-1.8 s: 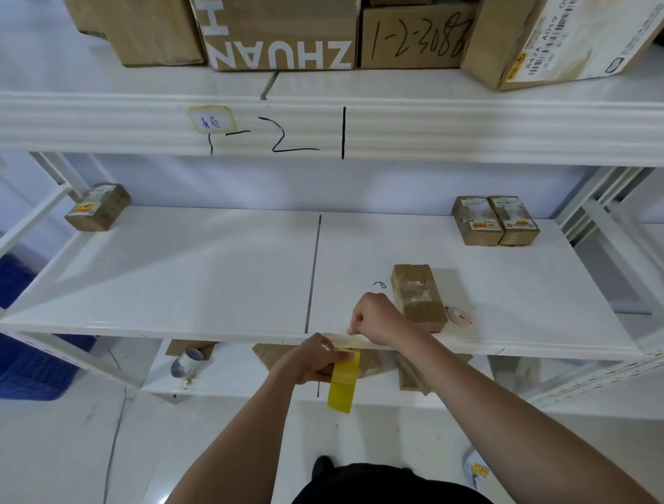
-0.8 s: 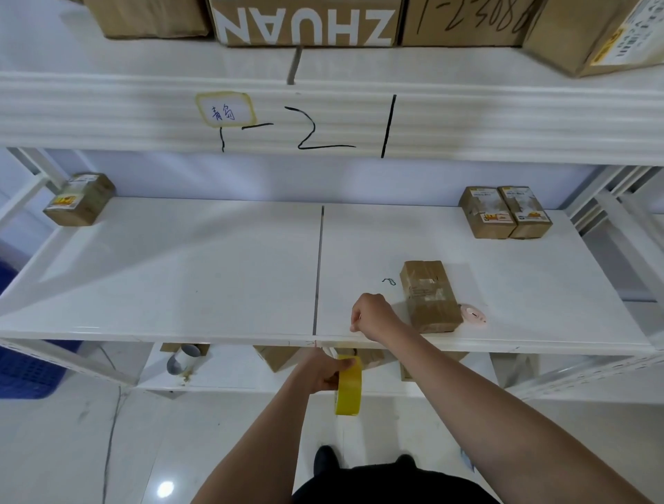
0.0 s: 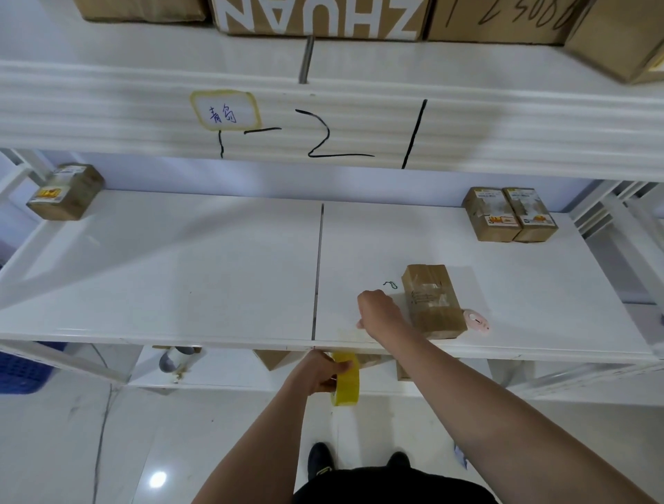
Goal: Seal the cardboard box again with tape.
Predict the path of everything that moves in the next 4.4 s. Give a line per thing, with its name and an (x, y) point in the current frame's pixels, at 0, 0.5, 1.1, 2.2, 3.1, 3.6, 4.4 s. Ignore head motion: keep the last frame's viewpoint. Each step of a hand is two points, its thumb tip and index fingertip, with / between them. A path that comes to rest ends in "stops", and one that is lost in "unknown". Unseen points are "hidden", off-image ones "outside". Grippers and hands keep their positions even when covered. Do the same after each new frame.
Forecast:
left hand: (353, 365)/(343, 370) (341, 366)/(330, 377) (412, 300)/(404, 310) (415, 293)/(413, 310) (407, 298)/(412, 313) (422, 301)/(408, 312) (411, 306)/(400, 304)
right hand: (364, 323)/(367, 318) (394, 283)/(396, 283) (439, 301)/(452, 289) (434, 300)/(450, 300) (440, 303)/(453, 305) (442, 301)/(447, 312) (453, 305)/(456, 307)

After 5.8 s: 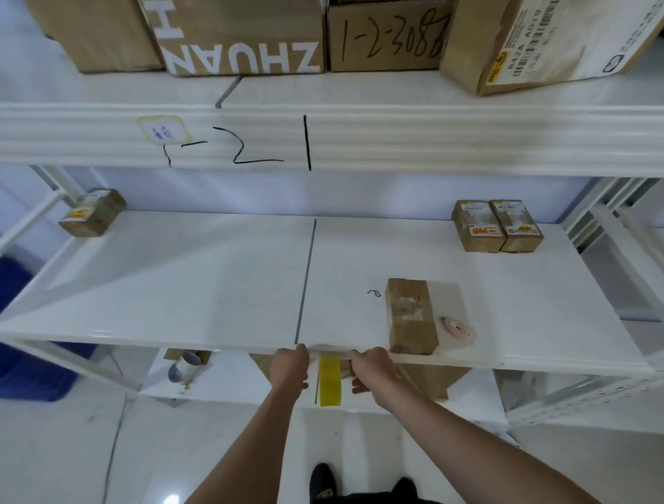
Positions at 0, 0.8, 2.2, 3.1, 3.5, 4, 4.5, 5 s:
yellow tape roll: (330, 380) (324, 404) (300, 386) (331, 300) (356, 287) (361, 303) (355, 314) (355, 318)
left hand: (298, 345)/(304, 360) (331, 377)/(334, 375) (318, 353)/(319, 371) (353, 279)/(338, 290) (369, 272)/(355, 279) (384, 283)/(358, 293) (383, 302)/(359, 295) (382, 304)/(362, 294)
right hand: (351, 353)/(352, 368) (338, 361)/(337, 366) (311, 334)/(317, 341) (386, 287)/(386, 289) (416, 274)/(418, 278) (441, 296)/(441, 299) (438, 308)/(440, 313) (436, 314)/(440, 317)

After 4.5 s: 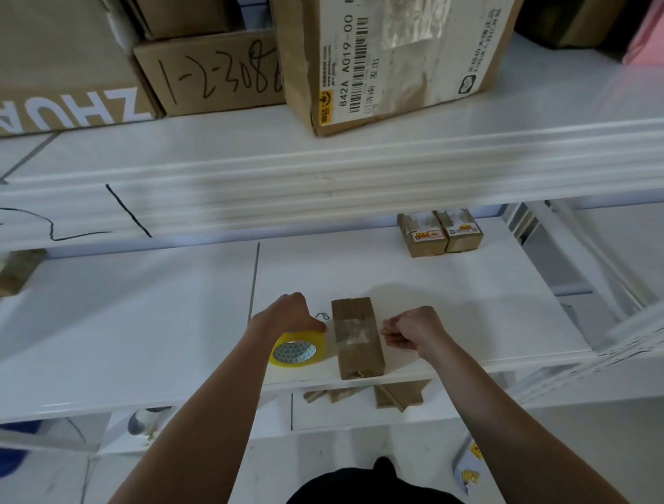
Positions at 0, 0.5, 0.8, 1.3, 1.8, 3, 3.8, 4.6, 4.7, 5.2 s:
yellow tape roll: (297, 347) (298, 351) (306, 351) (314, 352) (312, 349) (291, 357) (279, 362) (280, 339) (285, 339) (286, 341)
small oblong cardboard box: (357, 338) (357, 338) (357, 338) (357, 338) (357, 339) (352, 337) (351, 337) (334, 318) (335, 317) (332, 323)
left hand: (327, 327)/(302, 323) (327, 329)/(306, 321) (330, 331)/(309, 321) (336, 332)/(314, 320) (339, 333)/(316, 317) (319, 334)/(292, 331) (311, 344)/(282, 333) (307, 309)/(285, 320) (311, 307)/(289, 322) (318, 316)/(286, 322)
right hand: (384, 326)/(387, 331) (383, 332)/(387, 335) (384, 334)/(388, 336) (384, 328)/(394, 326) (362, 328)/(371, 329) (345, 309)/(383, 319) (324, 332)/(387, 315) (332, 302)/(330, 316) (333, 300)/(328, 314) (310, 309)/(328, 318)

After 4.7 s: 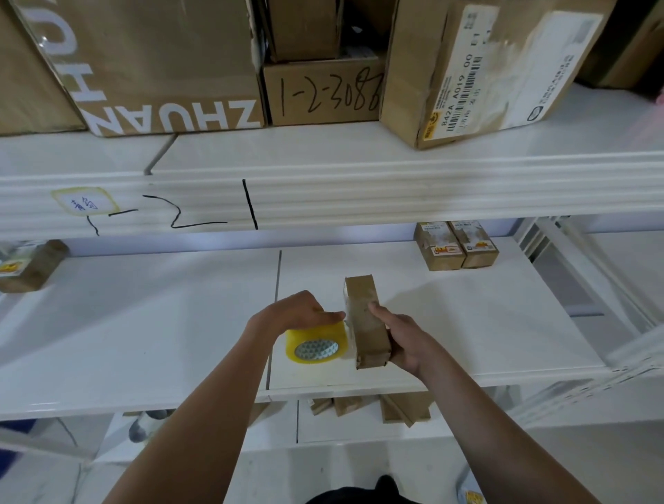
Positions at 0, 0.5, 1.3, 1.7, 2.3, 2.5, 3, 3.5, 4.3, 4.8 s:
yellow tape roll: (315, 343) (317, 344) (299, 347) (302, 348) (309, 338) (303, 337) (308, 341) (303, 334) (320, 335) (323, 339)
left hand: (343, 312)/(318, 327) (348, 321)/(318, 325) (336, 323)/(303, 327) (338, 323)/(301, 333) (348, 309)/(307, 321) (346, 311)/(304, 323) (322, 316)/(313, 329) (331, 316)/(306, 326) (349, 307)/(324, 324) (353, 312)/(329, 328)
right hand: (366, 305)/(357, 320) (344, 313)/(356, 324) (362, 323)/(369, 323) (367, 322)/(372, 320) (372, 302)/(361, 304) (354, 291)/(352, 301) (355, 321)/(360, 311) (358, 317)/(356, 308) (377, 296)/(359, 308) (353, 303)/(361, 320)

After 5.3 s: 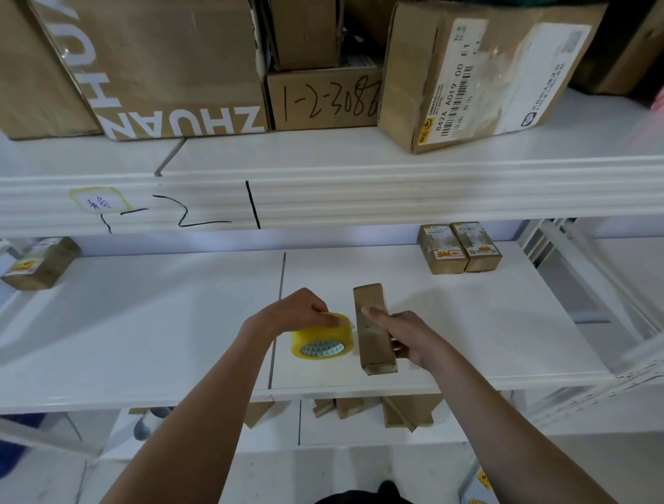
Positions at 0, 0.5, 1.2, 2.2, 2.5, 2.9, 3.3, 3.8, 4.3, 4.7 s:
yellow tape roll: (322, 339) (315, 336) (315, 337) (311, 332) (308, 336) (315, 335) (315, 335) (297, 340) (311, 335) (313, 335)
small oblong cardboard box: (375, 328) (366, 316) (369, 322) (361, 308) (360, 314) (364, 314) (370, 320) (362, 314) (357, 310) (362, 316)
left hand: (340, 319)/(325, 327) (347, 316)/(323, 324) (336, 319)/(318, 329) (336, 311)/(312, 323) (337, 318)/(315, 327) (348, 318)/(319, 324) (329, 318)/(319, 325) (331, 318)/(296, 329) (340, 309)/(314, 324) (347, 316)/(318, 324)
right hand: (360, 310)/(369, 327) (361, 296)/(355, 313) (351, 316)/(363, 312) (367, 290)/(351, 298) (365, 295)/(364, 301) (337, 311)/(375, 301) (352, 315)/(374, 315) (353, 309)/(364, 311) (361, 299)/(351, 304) (344, 313)/(356, 309)

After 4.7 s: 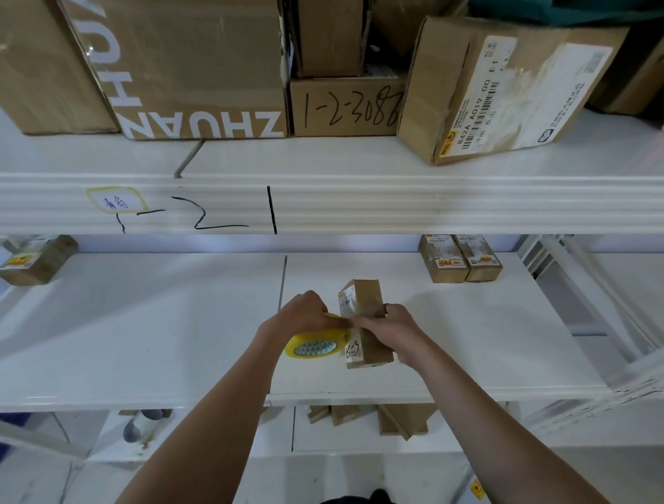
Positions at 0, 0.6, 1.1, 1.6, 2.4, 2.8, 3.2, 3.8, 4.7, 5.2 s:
yellow tape roll: (314, 341) (295, 344) (316, 344) (310, 340) (304, 343) (305, 353) (319, 344) (320, 342) (311, 342) (314, 345)
left hand: (350, 322)/(320, 330) (329, 322)/(297, 331) (338, 317)/(316, 330) (346, 321)/(314, 330) (332, 325)/(304, 332) (332, 330)/(302, 346) (342, 317)/(314, 336) (344, 309)/(325, 327) (339, 321)/(309, 330) (350, 329)/(316, 334)
right hand: (347, 319)/(359, 316) (367, 314)/(367, 311) (373, 303)/(358, 308) (349, 307)/(366, 316) (356, 326)/(372, 320) (351, 328)/(358, 321) (358, 311)/(350, 315) (350, 316)/(371, 309) (368, 313)/(360, 315) (365, 327)/(370, 329)

